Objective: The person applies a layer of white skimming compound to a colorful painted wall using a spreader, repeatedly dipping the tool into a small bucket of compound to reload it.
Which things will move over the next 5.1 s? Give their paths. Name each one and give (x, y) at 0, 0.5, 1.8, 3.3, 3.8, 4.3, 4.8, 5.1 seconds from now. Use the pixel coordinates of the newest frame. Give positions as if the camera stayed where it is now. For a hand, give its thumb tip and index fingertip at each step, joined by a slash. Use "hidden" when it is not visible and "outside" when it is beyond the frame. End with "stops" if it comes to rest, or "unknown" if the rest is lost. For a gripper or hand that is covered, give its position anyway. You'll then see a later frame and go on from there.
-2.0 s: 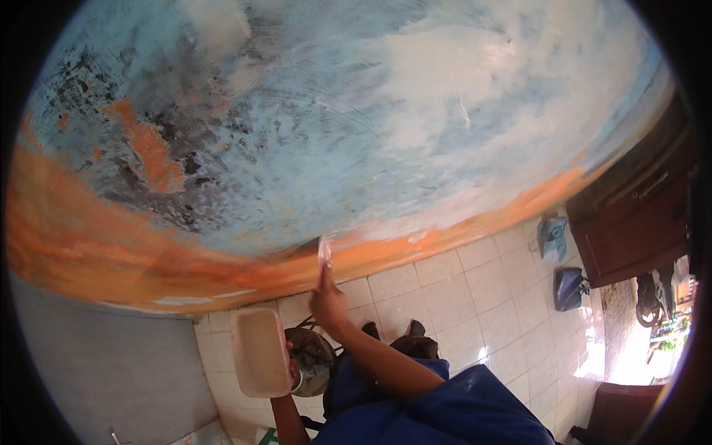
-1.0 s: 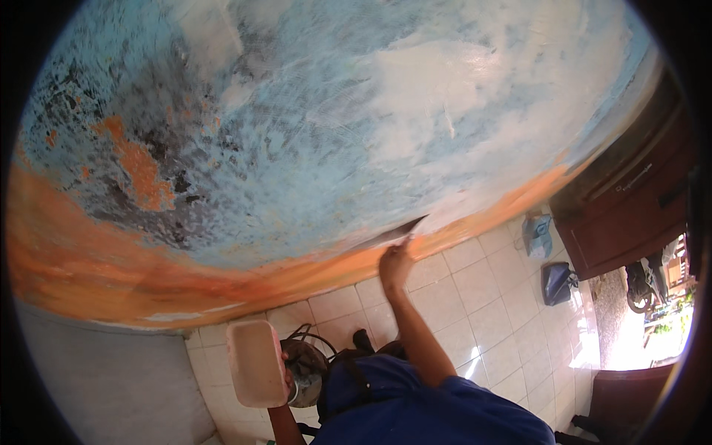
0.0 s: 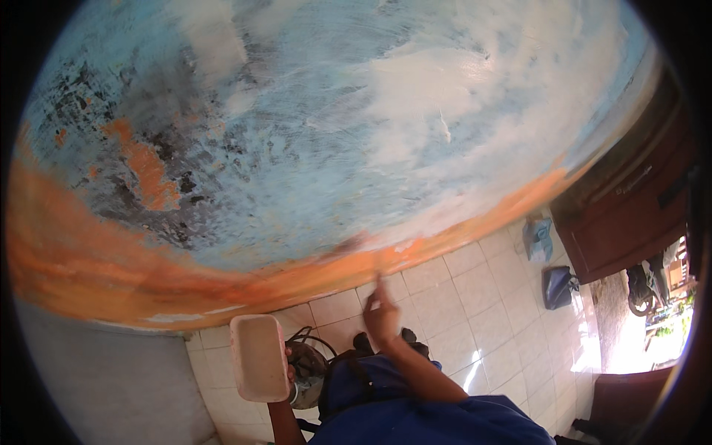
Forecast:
putty knife spreader: (378, 273) (346, 286) (330, 288) (350, 277) (363, 264) (417, 258) (336, 280) (411, 260)
rectangular pale pink plastic tub: (260, 358) (261, 355) hidden (252, 372) (251, 371) (250, 372) (248, 378) (250, 379)
right hand: (371, 297)/(383, 275) (348, 309)/(351, 288) (337, 304)/(340, 287) (351, 304)/(356, 285) (348, 281)/(356, 267) (409, 269)/(417, 261) (333, 298)/(340, 285) (404, 277)/(411, 269)

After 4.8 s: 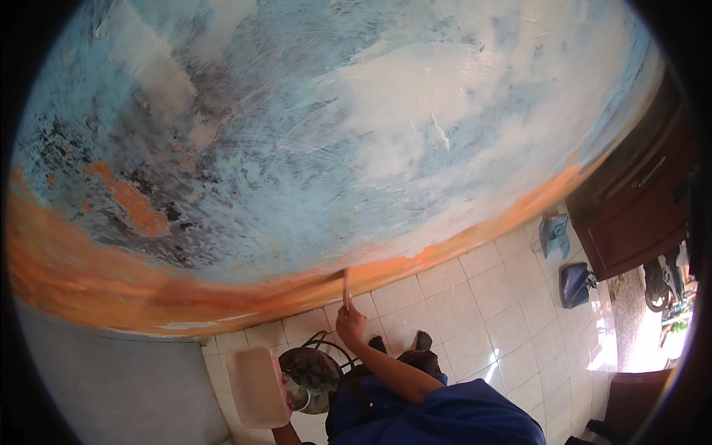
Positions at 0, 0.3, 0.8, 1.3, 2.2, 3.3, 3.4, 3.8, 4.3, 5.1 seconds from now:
putty knife spreader: (346, 288) (423, 266) (374, 298) (353, 288) (416, 262) (399, 281) (420, 265) (320, 309) (392, 270) (326, 295)
right hand: (343, 306)/(350, 293) (415, 283)/(422, 274) (375, 316)/(378, 306) (359, 306)/(357, 297) (429, 273)/(430, 273) (394, 297)/(397, 292) (409, 279)/(415, 272) (334, 322)/(334, 309) (382, 278)/(393, 268) (337, 310)/(340, 295)

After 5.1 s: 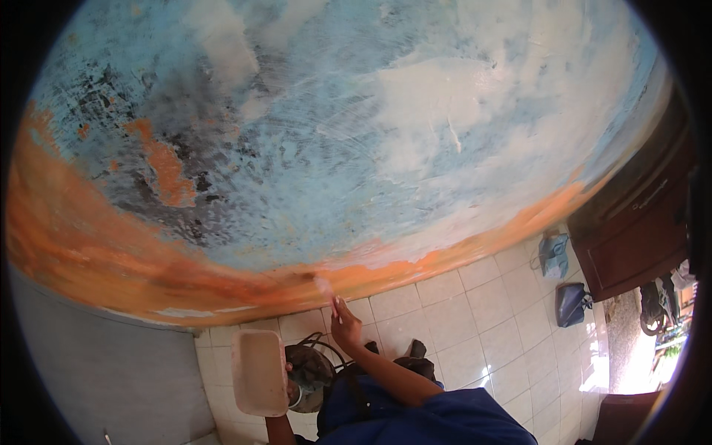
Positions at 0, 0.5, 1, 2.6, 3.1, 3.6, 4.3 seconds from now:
putty knife spreader: (327, 293) (459, 255) (432, 278) (471, 234) (476, 239) (379, 277) (334, 297)
rectangular pale pink plastic tub: (259, 373) (260, 370) (261, 373) (274, 359) (264, 363) (271, 355) (270, 357)
left hand: (251, 378)/(274, 362) (253, 373)/(276, 357) (253, 379)/(277, 363) (262, 365)/(289, 346) (253, 371)/(279, 349) (255, 368)/(284, 343) (251, 364)/(283, 345)
right hand: (337, 307)/(342, 293) (449, 265)/(456, 258) (426, 295)/(427, 291) (463, 252)/(469, 245) (470, 261)/(476, 252) (397, 295)/(400, 285) (356, 314)/(352, 305)

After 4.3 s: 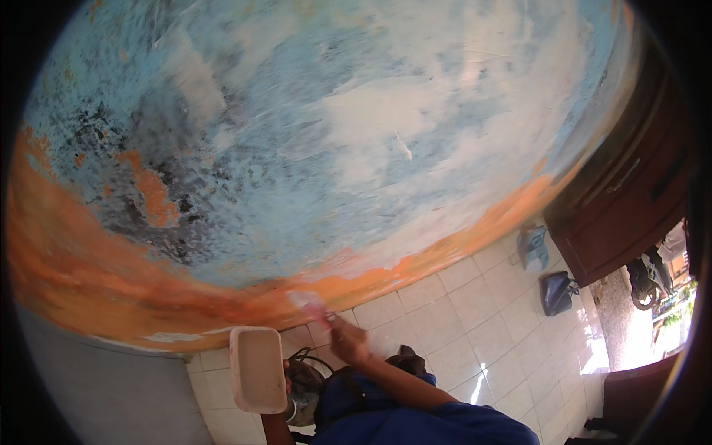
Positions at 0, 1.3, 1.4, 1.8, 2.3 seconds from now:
putty knife spreader: (313, 307) (349, 291) (385, 287) (443, 242) (451, 260)
right hand: (336, 322)/(331, 313) (364, 306)/(368, 301) (384, 305)/(388, 303) (437, 254)/(440, 256) (452, 273)/(453, 276)

